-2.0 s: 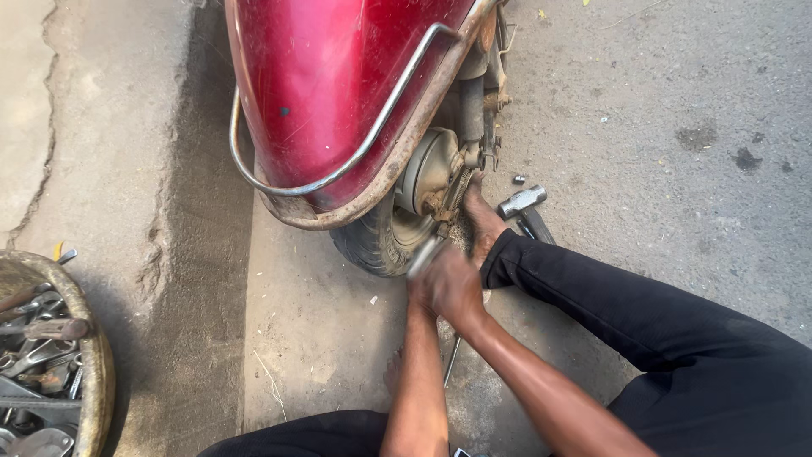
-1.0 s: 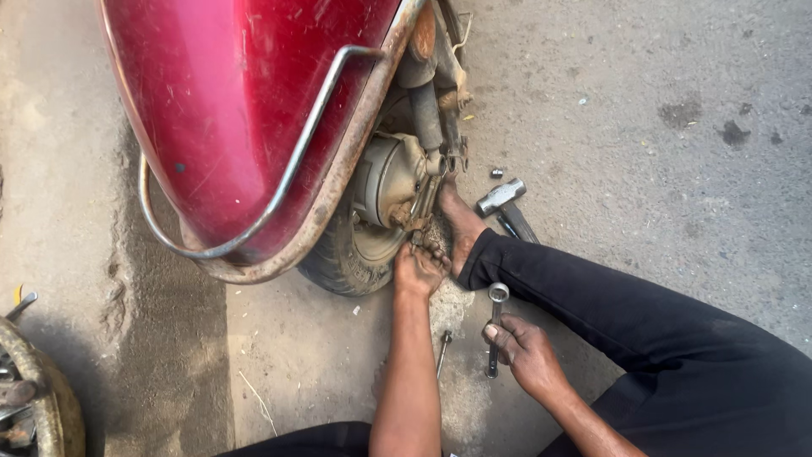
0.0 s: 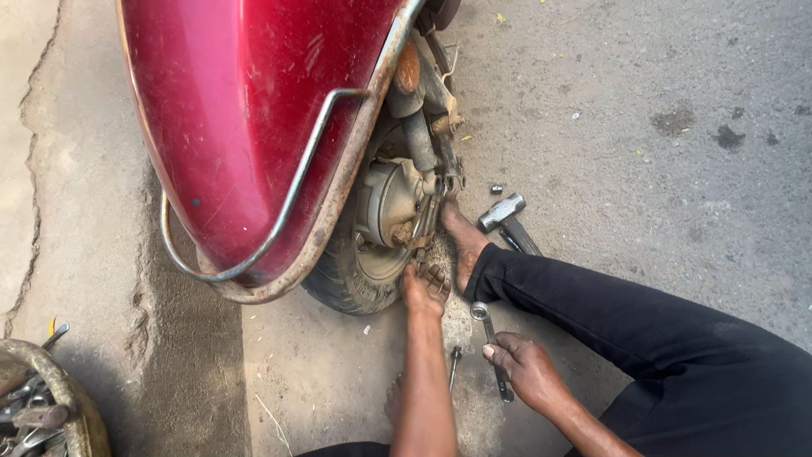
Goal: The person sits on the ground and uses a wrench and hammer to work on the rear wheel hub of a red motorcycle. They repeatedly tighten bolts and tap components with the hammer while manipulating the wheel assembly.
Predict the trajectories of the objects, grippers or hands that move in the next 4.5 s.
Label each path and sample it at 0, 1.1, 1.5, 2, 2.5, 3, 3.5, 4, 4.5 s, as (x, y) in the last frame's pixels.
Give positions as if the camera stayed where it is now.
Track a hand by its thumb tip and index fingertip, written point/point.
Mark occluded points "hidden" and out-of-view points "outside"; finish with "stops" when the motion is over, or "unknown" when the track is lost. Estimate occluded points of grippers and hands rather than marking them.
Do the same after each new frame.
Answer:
steel offset ring wrench: (492, 352) (507, 341) (517, 378) (509, 384) stops
scooter wheel with drum brake hub: (374, 228) (374, 228) (374, 228) (383, 222) (390, 233) (389, 231) (387, 229) (380, 243) (379, 234)
left hand: (409, 264)/(426, 265) (413, 251)/(423, 253) (416, 268)/(425, 269) (366, 235)/(306, 223) (366, 248)/(306, 239) (374, 252)/(312, 249) (364, 249)/(315, 242) (360, 254)/(307, 246) (429, 253)/(398, 215)
right hand: (485, 348)/(491, 364) (497, 343)/(500, 351) (499, 360)/(508, 363) (448, 212)/(439, 218) (454, 220)/(445, 222) (453, 211)/(440, 216) (461, 217)/(447, 223) (456, 217)/(439, 222) (466, 207)/(450, 208)

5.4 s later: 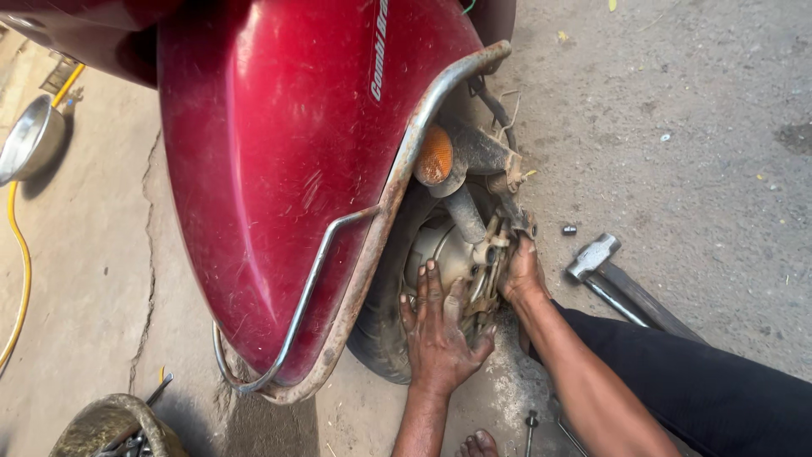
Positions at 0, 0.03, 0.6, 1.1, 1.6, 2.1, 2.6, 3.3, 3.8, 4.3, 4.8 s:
steel offset ring wrench: (571, 435) (571, 435) (571, 435) (571, 435) (571, 435) (571, 435) (571, 435) (571, 435) (571, 435) (533, 355) (523, 334)
scooter wheel with drum brake hub: (425, 273) (426, 272) (422, 278) (411, 281) (417, 275) (400, 284) (398, 318) stops
left hand: (488, 329)/(455, 279) (487, 328)/(453, 278) (486, 337)/(465, 287) (460, 316)/(420, 289) (456, 317)/(423, 279) (453, 317)/(437, 302) (464, 305)/(460, 295) (488, 310)/(484, 299) (559, 371)/(542, 353) (485, 315)/(481, 316) (487, 311)/(472, 293)
right hand: (517, 231)/(498, 227) (517, 232)/(499, 229) (517, 229)/(500, 226) (519, 221)/(498, 220) (522, 222)/(502, 224) (514, 216)/(509, 228) (563, 426)/(583, 425) (633, 272)/(636, 257) (566, 383)/(581, 372) (532, 373)/(542, 363) (529, 354)/(535, 344)

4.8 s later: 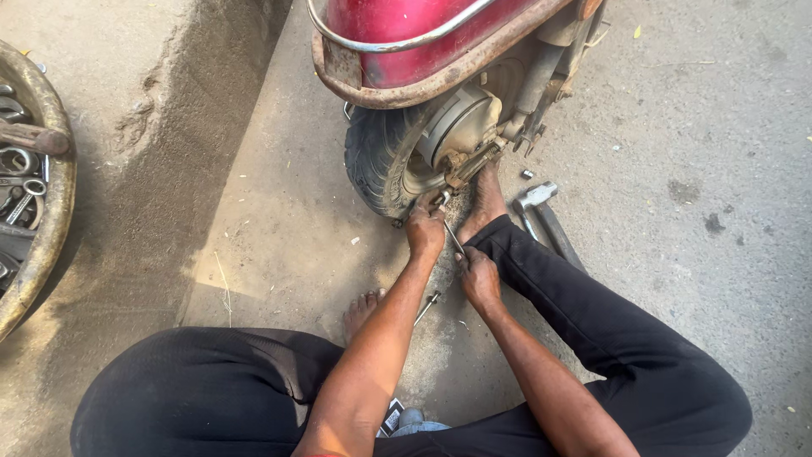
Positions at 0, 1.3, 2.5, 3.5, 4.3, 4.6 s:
steel offset ring wrench: (455, 241) (435, 222) (452, 243) (442, 234) (443, 198) (424, 192)
left hand: (440, 211)/(435, 192) (431, 204)/(436, 211) (436, 216)/(438, 215) (433, 210)/(434, 199) (432, 208)/(437, 205) (430, 218)/(434, 219)
right hand: (458, 254)/(461, 252) (435, 233)/(451, 221) (446, 245)/(453, 248) (442, 241)/(439, 239) (441, 190)/(428, 185) (418, 202)/(442, 163)

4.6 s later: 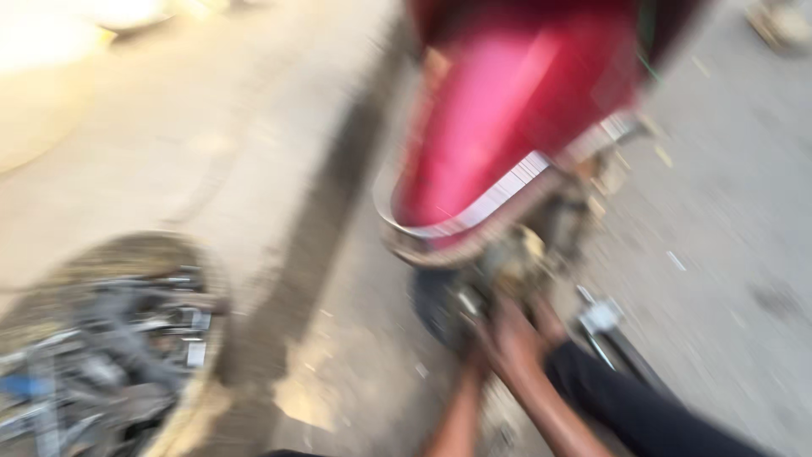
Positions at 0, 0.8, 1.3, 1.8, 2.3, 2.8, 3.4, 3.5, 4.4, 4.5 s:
steel offset ring wrench: (477, 311) (520, 372) (504, 358) (503, 355) (506, 353) (509, 351) (457, 313) (463, 322) (496, 392) (473, 404)
left hand: (491, 330)/(496, 329) (502, 334)/(498, 324) (497, 321)/(492, 330) (492, 316)/(490, 305) (489, 312)/(488, 305) (488, 316)/(489, 306) (458, 320)/(477, 312) (459, 320)/(479, 315) (489, 313)/(488, 306) (489, 315)/(488, 306)
right hand: (473, 320)/(489, 283) (490, 324)/(498, 315) (513, 366)/(521, 358) (519, 350)/(517, 343) (523, 356)/(517, 348) (530, 359)/(516, 348) (462, 318)/(468, 301) (476, 322)/(478, 307) (496, 393)/(487, 382) (518, 396)/(502, 382)

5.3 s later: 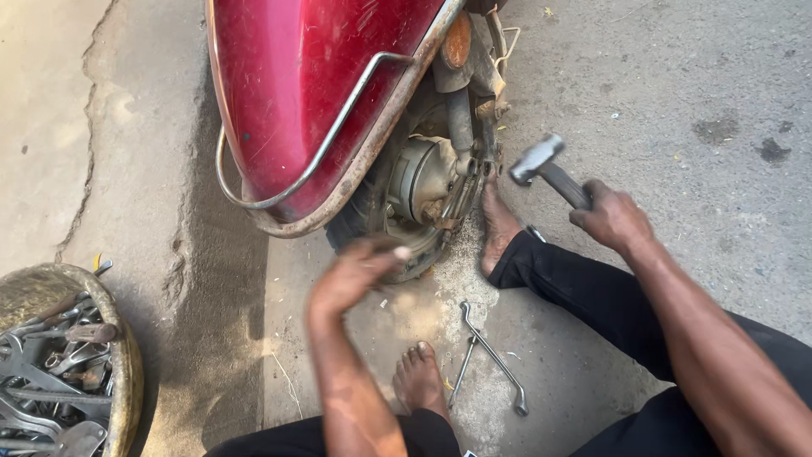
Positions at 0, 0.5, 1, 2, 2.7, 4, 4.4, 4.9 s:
steel-headed hammer: (561, 182) (498, 228) (549, 213) (598, 231) stops
left hand: (400, 260)/(401, 249) (381, 231)/(311, 211) (380, 228)/(309, 214) (458, 205)/(421, 157) (450, 197)/(430, 149) (441, 198)/(431, 163) (442, 211)/(404, 179) (440, 214)/(415, 186)
right hand: (571, 221)/(580, 208) (517, 263)/(521, 231) (564, 250)/(569, 227) (479, 192)/(465, 196) (495, 177)/(470, 187) (502, 189)/(479, 188) (478, 208)/(456, 211) (482, 213)/(462, 216)

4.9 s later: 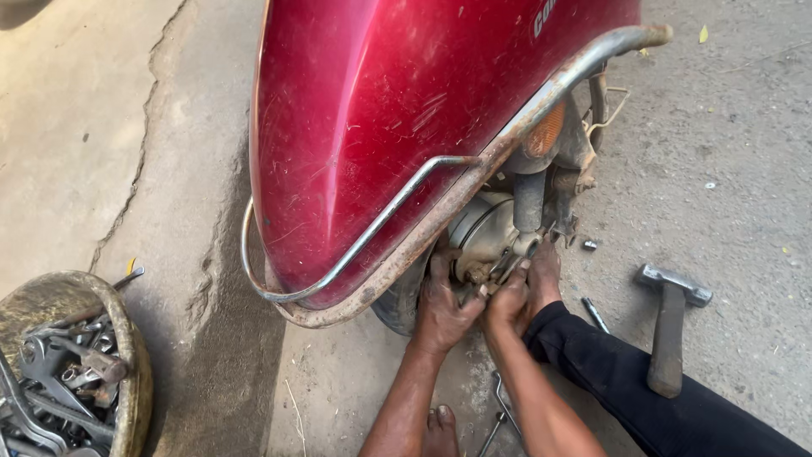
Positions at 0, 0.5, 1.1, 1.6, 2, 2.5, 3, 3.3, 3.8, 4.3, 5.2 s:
steel offset ring wrench: (505, 409) (505, 409) (505, 409) (505, 409) (505, 409) (505, 409) (505, 377) (493, 360) (491, 350) (485, 351) (473, 361)
scooter wheel with drum brake hub: (457, 244) (455, 244) (447, 245) (451, 243) (454, 242) (432, 267) stops
left hand: (480, 289)/(456, 250) (477, 286)/(459, 249) (467, 280)/(450, 243) (468, 281)/(455, 247) (470, 280)/(456, 246) (464, 309)/(460, 296) (465, 318)/(464, 310) (472, 316)/(471, 301) (471, 308)/(472, 293) (472, 310)/(473, 297) (462, 295)/(476, 288)
right hand: (526, 267)/(502, 264) (519, 274)/(503, 265) (492, 302)/(476, 294) (481, 305)/(475, 302) (480, 303)/(473, 302) (493, 390)/(499, 384) (485, 362)/(486, 353) (476, 338)/(478, 328) (484, 346)/(484, 333) (487, 348)/(483, 329) (480, 348)/(474, 329)

